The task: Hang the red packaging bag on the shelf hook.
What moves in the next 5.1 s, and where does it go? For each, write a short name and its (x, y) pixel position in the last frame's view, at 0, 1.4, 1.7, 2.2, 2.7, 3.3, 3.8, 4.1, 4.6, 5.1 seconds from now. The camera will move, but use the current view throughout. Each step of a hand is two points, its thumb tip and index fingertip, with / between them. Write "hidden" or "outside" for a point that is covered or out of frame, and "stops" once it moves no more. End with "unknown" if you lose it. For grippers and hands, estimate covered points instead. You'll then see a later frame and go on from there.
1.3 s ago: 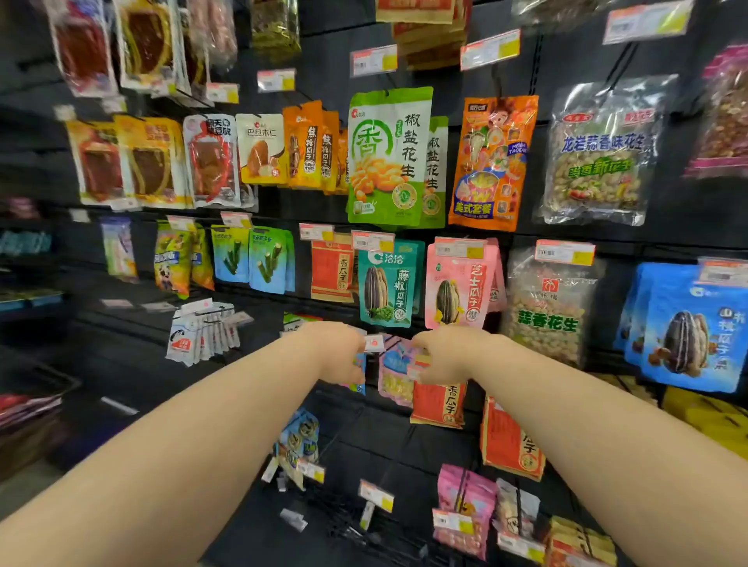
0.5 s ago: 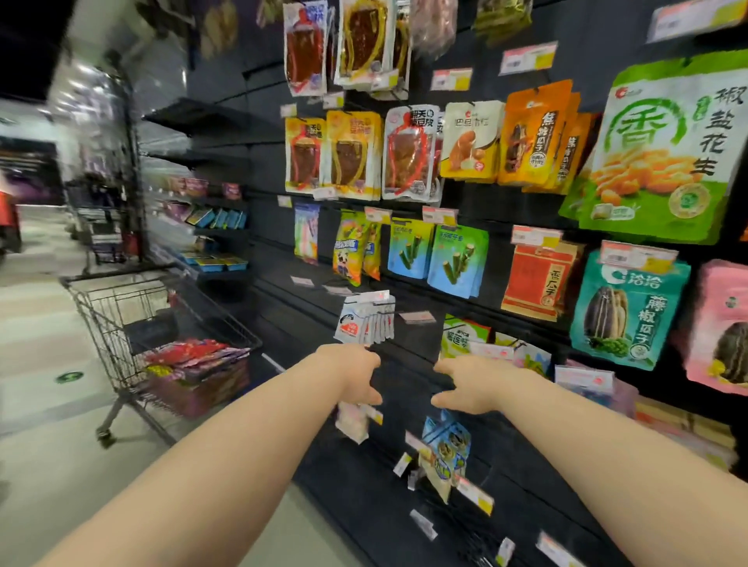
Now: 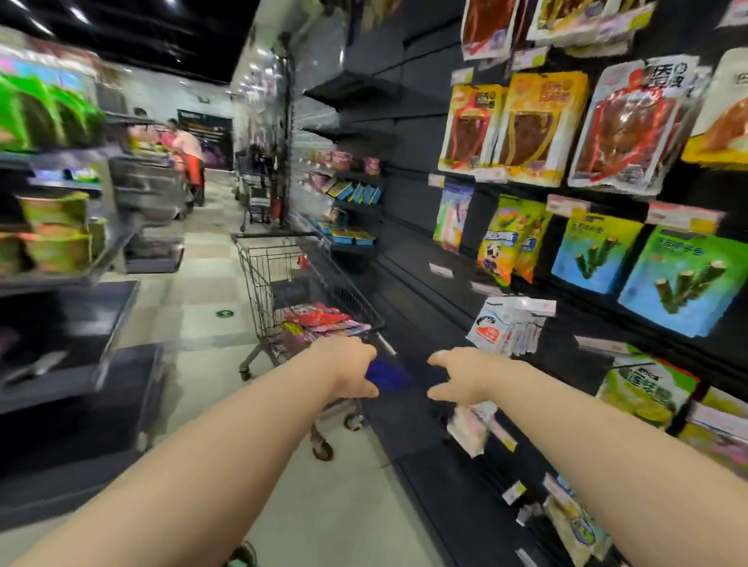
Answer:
left hand: (379, 387)/(369, 357) (289, 279)/(283, 272) (277, 273)/(275, 266) (282, 270)/(282, 263) (305, 272)/(305, 268) (307, 280)/(309, 278) (300, 294)/(302, 294) (304, 307)/(307, 307) (310, 309)/(303, 313) (308, 305)/(305, 307)
right hand: (427, 386)/(426, 354) (316, 282)/(317, 277) (302, 274)/(305, 269) (309, 274)/(312, 270) (324, 275)/(328, 275) (330, 290)/(335, 290) (314, 299)/(329, 307) (318, 311)/(328, 318) (322, 317)/(328, 325) (324, 308)/(328, 312)

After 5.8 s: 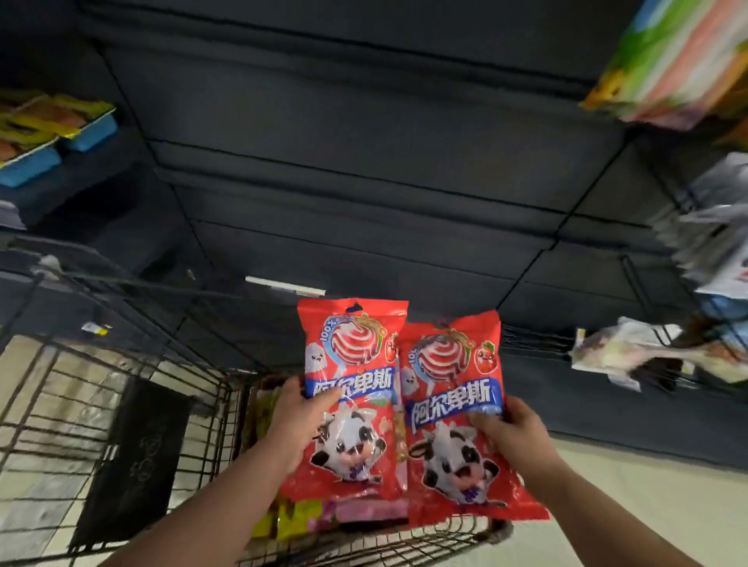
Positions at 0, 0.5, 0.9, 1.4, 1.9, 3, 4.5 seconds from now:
red lollipop bag with cow: (348, 397) (593, 481) outside (673, 424) (585, 332) (559, 297) (559, 307)
red lollipop bag with cow: (458, 419) outside outside outside outside (737, 296) outside
left hand: (344, 390)/(329, 382) (595, 466)/(565, 447) outside/(721, 494) (664, 402)/(638, 393) (580, 317)/(553, 310) (552, 287)/(531, 283) (548, 300)/(530, 294)
right hand: (466, 417)/(475, 407) outside outside outside outside (694, 321)/(692, 307) (704, 333)/(700, 314)

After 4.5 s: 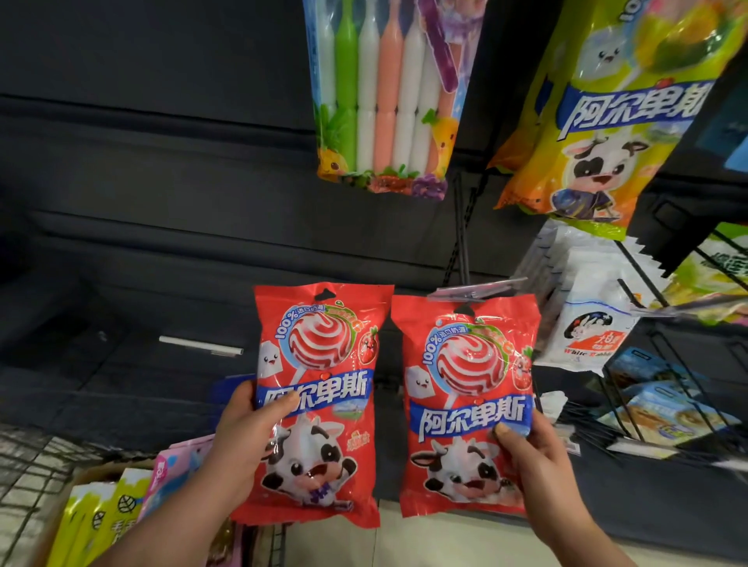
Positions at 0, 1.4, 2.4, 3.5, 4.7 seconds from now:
red lollipop bag with cow: (317, 402) (371, 412) (440, 382) (442, 371) (440, 301)
red lollipop bag with cow: (467, 407) (441, 243) stops
left hand: (300, 394)/(289, 387) (353, 409)/(344, 394) (425, 384)/(411, 368) (431, 371)/(412, 358) (425, 317)/(398, 303)
right hand: (494, 429)/(489, 405) (461, 336)/(481, 326) (480, 353)/(479, 334) (477, 331)/(481, 322) (469, 299)/(483, 292)

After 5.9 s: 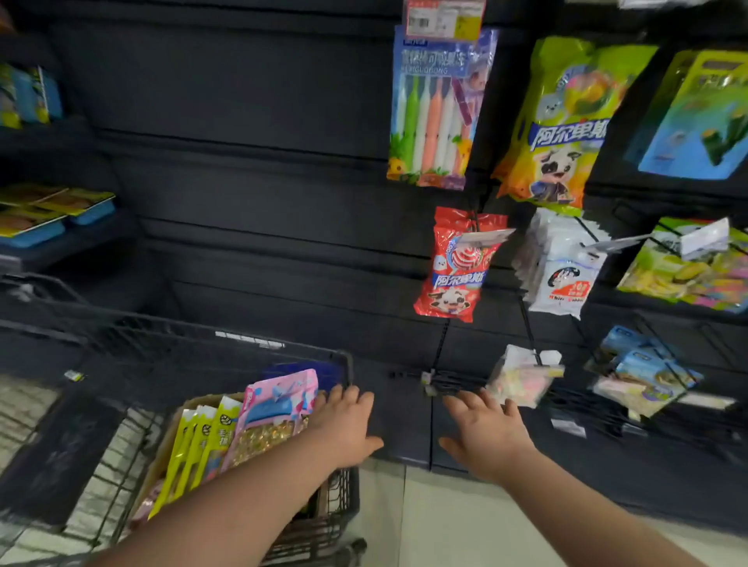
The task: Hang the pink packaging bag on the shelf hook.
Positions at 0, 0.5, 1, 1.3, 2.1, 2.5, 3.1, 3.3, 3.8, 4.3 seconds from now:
pink fruit candy bag: (271, 421) (271, 421) (271, 421) (271, 421) (273, 438) (255, 440) (228, 411) (234, 401) (291, 386) (461, 480)
pink fruit candy bag: (312, 413) (312, 413) (312, 413) (312, 413) (313, 426) (306, 426) (297, 401) (308, 396) (363, 410) outside
left hand: (381, 436)/(368, 391) (291, 480)/(284, 424) (186, 433)/(184, 402) (207, 428)/(206, 407) (256, 432)/(247, 422) (238, 430)/(239, 435) (206, 405)/(212, 402) (214, 389)/(217, 390) (265, 374)/(271, 365) (433, 464)/(440, 453)
right hand: (440, 433)/(444, 390) (374, 476)/(381, 433) (267, 435)/(282, 405) (278, 437)/(294, 412) (308, 422)/(308, 413) (290, 425)/(299, 425) (294, 401)/(296, 401) (305, 400)/(307, 395) (359, 419)/(362, 408) outside

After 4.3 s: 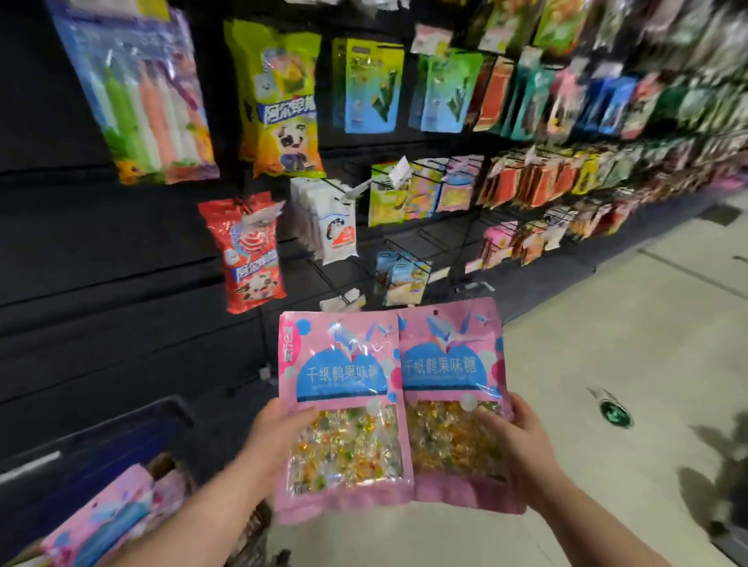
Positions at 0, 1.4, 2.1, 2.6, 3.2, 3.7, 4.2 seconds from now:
pink fruit candy bag: (344, 412) (568, 273) (621, 253) (592, 238) (552, 215) (541, 211) (536, 208)
pink fruit candy bag: (456, 403) (670, 274) (718, 234) (664, 217) (599, 191) (556, 192) (546, 191)
left hand: (320, 413)/(321, 402) (551, 267)/(546, 264) (607, 249)/(593, 250) (578, 237)/(566, 238) (537, 218)/(528, 216) (526, 221)/(521, 215) (520, 218)/(517, 215)
right hand: (468, 409)/(477, 394) (674, 291)/(678, 285) (705, 251)/(706, 243) (650, 230)/(653, 226) (589, 203)/(584, 202) (548, 204)/(544, 199) (540, 202)/(537, 197)

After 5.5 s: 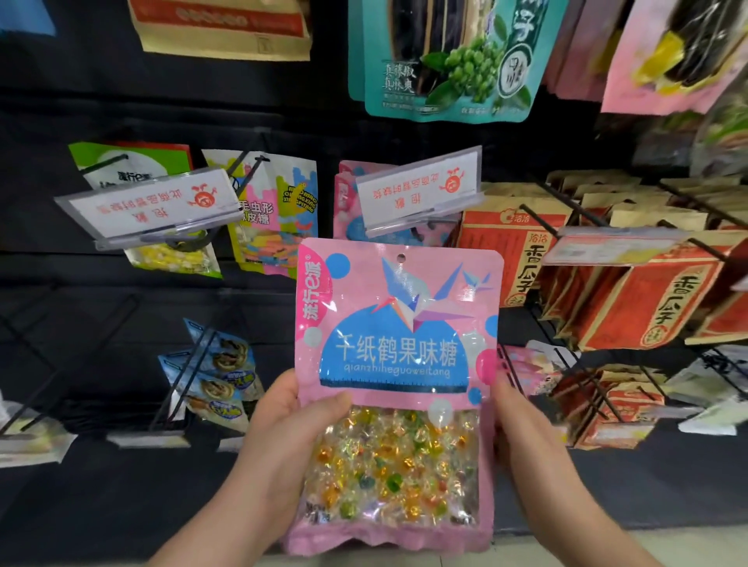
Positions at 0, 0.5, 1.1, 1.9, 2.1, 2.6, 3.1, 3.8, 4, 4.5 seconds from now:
pink fruit candy bag: (395, 395) (425, 379) (413, 351) (393, 282) (398, 257) (398, 257) (398, 257) hidden hidden hidden
left hand: (360, 407)/(353, 373) (376, 386)/(368, 358) (373, 351)/(366, 336) (369, 297)/(353, 288) (366, 306)/(328, 277) (346, 369)/(320, 290) outside unknown
right hand: (473, 376)/(448, 379) (473, 402)/(465, 373) (456, 361)/(452, 356) (427, 307)/(442, 306) (423, 317)/(445, 297) (409, 375)/(412, 297) (150, 551)/(138, 407) unknown

